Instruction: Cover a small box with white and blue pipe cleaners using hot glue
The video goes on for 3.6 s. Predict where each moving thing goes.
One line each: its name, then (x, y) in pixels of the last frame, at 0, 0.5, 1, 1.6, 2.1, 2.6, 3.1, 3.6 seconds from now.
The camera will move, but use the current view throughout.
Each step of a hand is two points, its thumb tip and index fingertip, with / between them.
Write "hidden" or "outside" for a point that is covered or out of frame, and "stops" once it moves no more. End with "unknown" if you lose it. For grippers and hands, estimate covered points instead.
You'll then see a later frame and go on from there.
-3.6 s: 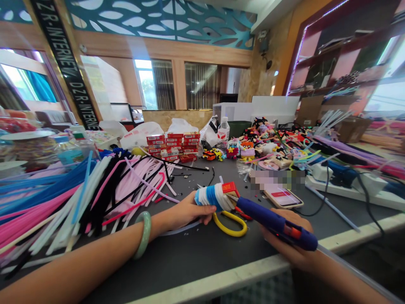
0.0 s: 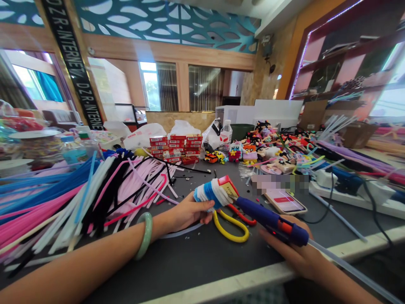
right hand: (261, 228)/(262, 236) (261, 227)/(263, 236) (263, 229)/(265, 235) (265, 231)/(263, 231) (264, 232)/(263, 233) (265, 230)/(265, 233) (263, 231)/(268, 240) (265, 230)/(271, 240)

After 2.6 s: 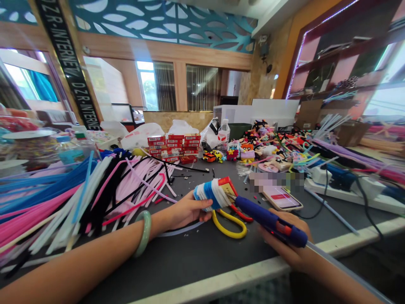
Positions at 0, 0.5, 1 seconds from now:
right hand: (261, 226)/(262, 229) (260, 227)/(265, 236) (262, 226)/(268, 235)

